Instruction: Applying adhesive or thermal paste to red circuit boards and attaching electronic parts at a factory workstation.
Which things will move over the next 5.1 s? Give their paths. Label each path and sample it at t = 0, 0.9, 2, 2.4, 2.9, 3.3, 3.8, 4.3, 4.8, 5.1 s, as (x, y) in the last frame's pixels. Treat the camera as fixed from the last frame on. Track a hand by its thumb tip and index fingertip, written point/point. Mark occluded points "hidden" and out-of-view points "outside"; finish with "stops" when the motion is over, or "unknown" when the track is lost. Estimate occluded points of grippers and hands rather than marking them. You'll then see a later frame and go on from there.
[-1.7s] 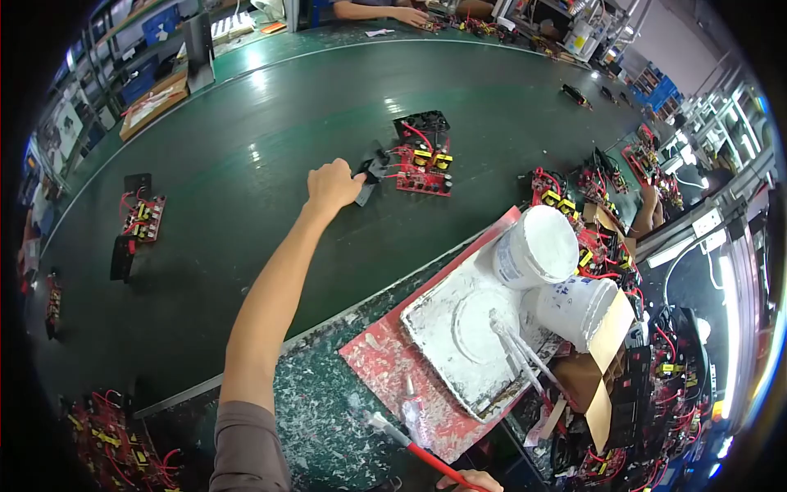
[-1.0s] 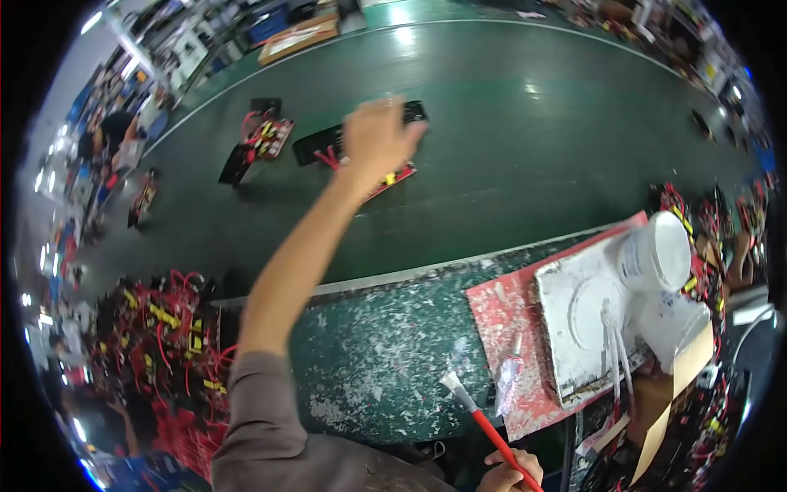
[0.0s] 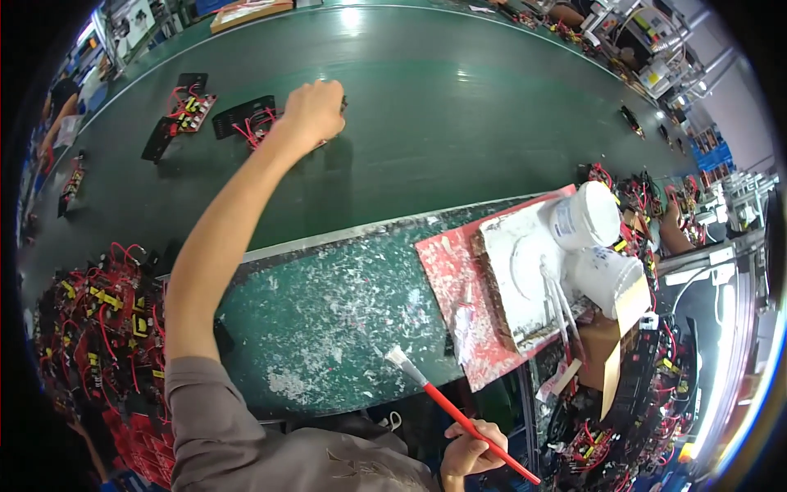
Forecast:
red-handled paste brush: (457, 415) (470, 430) (462, 439) (454, 445) (471, 441) (546, 414) (585, 326) (573, 353) (373, 437) (375, 440)
red circuit board with black end panels: (280, 129) (307, 311) (322, 342) (321, 342) (339, 345) (326, 346) stops
left hand: (329, 117)/(329, 103) (184, 278)/(199, 254) (291, 378)/(310, 341) (294, 370)/(310, 342) (351, 382)/(336, 336) (326, 372)/(317, 340) (328, 404)/(329, 371) (277, 385)/(271, 360) (287, 369)/(297, 350) (290, 371)/(297, 351)
right hand: (478, 450)/(480, 426) (499, 473)/(504, 449) (494, 485)/(496, 459) outside/(488, 468) (498, 488)/(503, 464) (556, 444)/(557, 427) (588, 318)/(583, 313) (580, 383)/(576, 367) (385, 462)/(391, 442) (382, 462)/(389, 443)

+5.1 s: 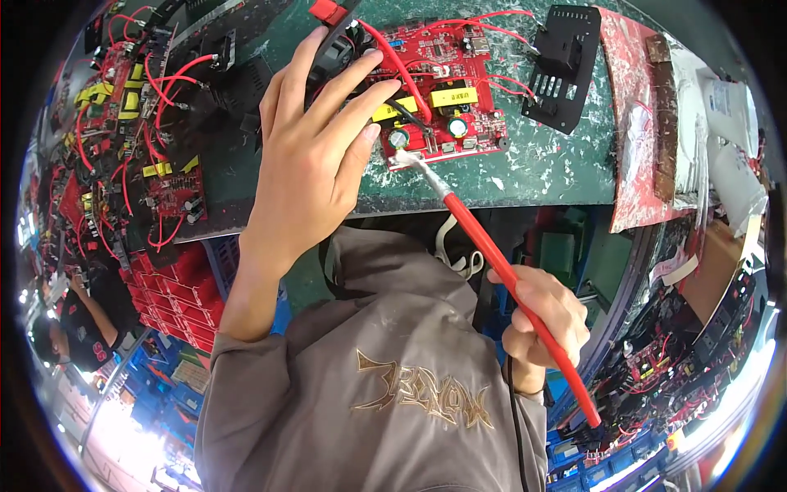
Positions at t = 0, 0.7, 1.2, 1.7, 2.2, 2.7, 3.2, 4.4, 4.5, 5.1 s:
red-handled paste brush: (504, 271) (536, 263) (548, 263) (598, 277) (601, 208) (542, 155) (505, 226) (572, 277) (578, 293) (599, 296)
red circuit board with black end panels: (439, 93) (439, 93) (439, 93) (460, 25) hidden hidden hidden hidden hidden hidden
red circuit board with black end panels: hidden hidden hidden hidden hidden hidden (73, 203) hidden hidden (508, 23)
left hand: (366, 120)/(388, 85) (364, 114)/(385, 85) (343, 104)/(354, 64) outside unknown
right hand: (511, 319)/(526, 282) (536, 318)/(558, 273) (545, 313)/(566, 270) (613, 358)/(624, 323) (635, 277)/(620, 241) (635, 220)/(605, 176) (590, 297)/(580, 236) (610, 335)/(604, 289) (611, 350)/(611, 308) (636, 355)/(628, 319)

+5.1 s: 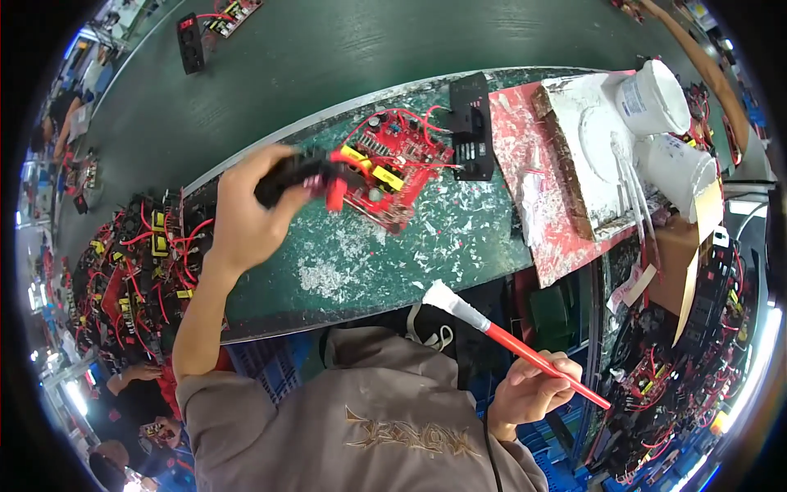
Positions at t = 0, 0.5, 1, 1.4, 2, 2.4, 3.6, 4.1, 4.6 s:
red-handled paste brush: (516, 348) (518, 339) (524, 338) (527, 349) (674, 245) (665, 237) (429, 360) (448, 358) (464, 353)
red circuit board with black end panels: (390, 166) (373, 235) (381, 235) (387, 229) (378, 233) stops
left hand: (304, 186)/(299, 161) (318, 241)/(333, 220) (364, 294)/(367, 242) (400, 288)/(386, 222) (380, 272)/(378, 222) (383, 271)/(381, 224) (324, 234)/(342, 224) stops
right hand: (569, 387)/(553, 359) (575, 378)/(560, 355) (575, 383)/(559, 357) (576, 399)/(563, 370) (677, 236)/(674, 226) (666, 224)/(661, 215) (432, 395)/(443, 372) (447, 397)/(462, 371) (467, 397)/(483, 370)

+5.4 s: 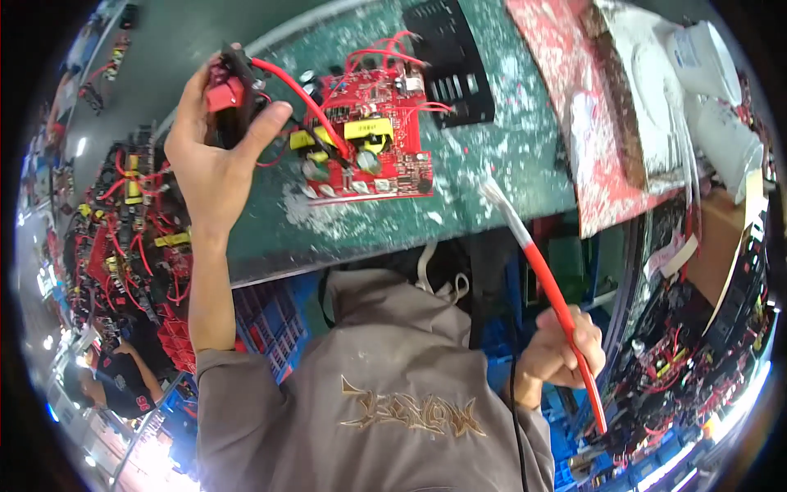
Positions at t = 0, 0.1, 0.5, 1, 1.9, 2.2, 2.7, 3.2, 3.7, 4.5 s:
red-handled paste brush: (553, 293) (566, 298) (580, 270) (599, 214) (573, 296) (579, 303) (564, 309) (567, 320) (578, 306) (714, 220)
red circuit board with black end panels: (365, 133) (351, 99) hidden hidden hidden hidden hidden hidden hidden hidden
red circuit board with black end panels: hidden hidden outside outside (351, 130) (355, 128) (361, 127) (360, 125) (368, 114) (366, 127)
left hand: (278, 102)/(235, 57) (253, 56)/(220, 22) unknown
right hand: (572, 352)/(566, 326) (583, 359)/(584, 332) (584, 331)/(594, 294) (624, 293)/(621, 250) (592, 376)/(601, 330) (602, 387)/(608, 350) (591, 396)/(597, 360) (589, 407)/(597, 372) (601, 384)/(607, 346) (719, 219)/(716, 210)

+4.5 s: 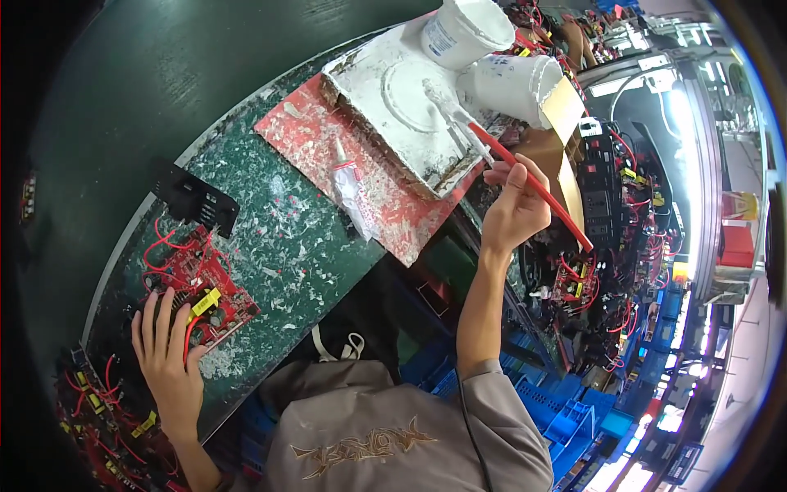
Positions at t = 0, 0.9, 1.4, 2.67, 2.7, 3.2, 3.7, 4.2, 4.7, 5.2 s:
red-handled paste brush: (516, 166) (390, 334) (304, 395) (299, 386) (298, 386) (311, 371) (326, 368) (383, 336) (405, 319) (407, 248)
red circuit board with black end panels: (203, 289) (203, 289) (203, 289) (203, 289) (203, 289) (203, 289) (203, 289) (207, 289) (66, 115) (85, 83)
left hand: (192, 345)/(181, 308) (204, 334)/(190, 296) (204, 339)/(189, 301) (175, 326)/(182, 305) (175, 325)/(182, 305) (177, 341)/(193, 314) (198, 363)/(171, 317) (198, 388)/(156, 354) unknown
right hand: (519, 163)/(515, 155) (482, 372)/(468, 354) (328, 420)/(319, 402) (322, 419)/(315, 395) (326, 421)/(318, 398) (331, 402)/(325, 374) (352, 405)/(347, 377) (416, 373)/(417, 350) (428, 339)/(422, 319) (449, 277)/(438, 255)

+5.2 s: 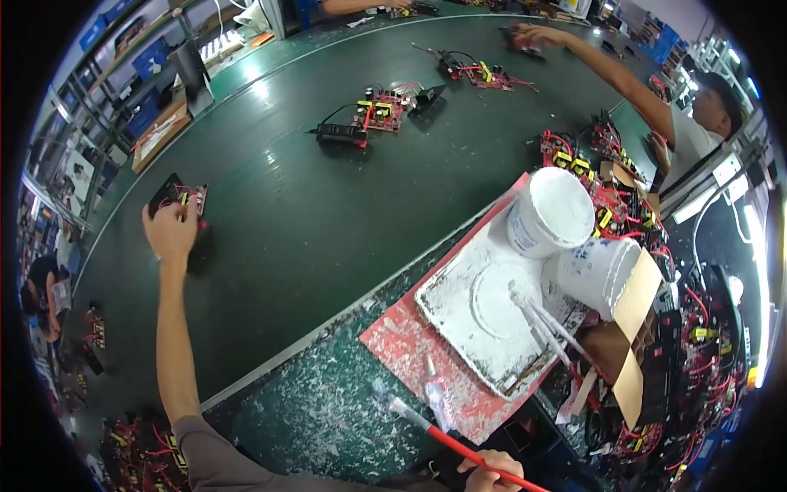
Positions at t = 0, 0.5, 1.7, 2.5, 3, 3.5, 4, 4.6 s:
red-handled paste brush: (465, 451) (454, 443) outside outside outside (583, 401) (578, 364) (477, 466)
red circuit board with black end panels: (188, 203) (155, 240) stops
red circuit board with black end panels: (384, 111) (356, 125) (286, 445) (304, 411) (316, 404) stops
left hand: (195, 200)/(185, 209) (317, 151)/(314, 137) (257, 464)/(255, 442) (302, 435)/(290, 412) (334, 433)/(305, 409) (308, 431)/(293, 410) (308, 435)/(297, 415) (283, 438)/(259, 413)
right hand: (489, 475)/(488, 457) (498, 466)/(499, 441) outside outside outside (594, 407)/(591, 390) (583, 367)/(583, 353) outside/(507, 490)

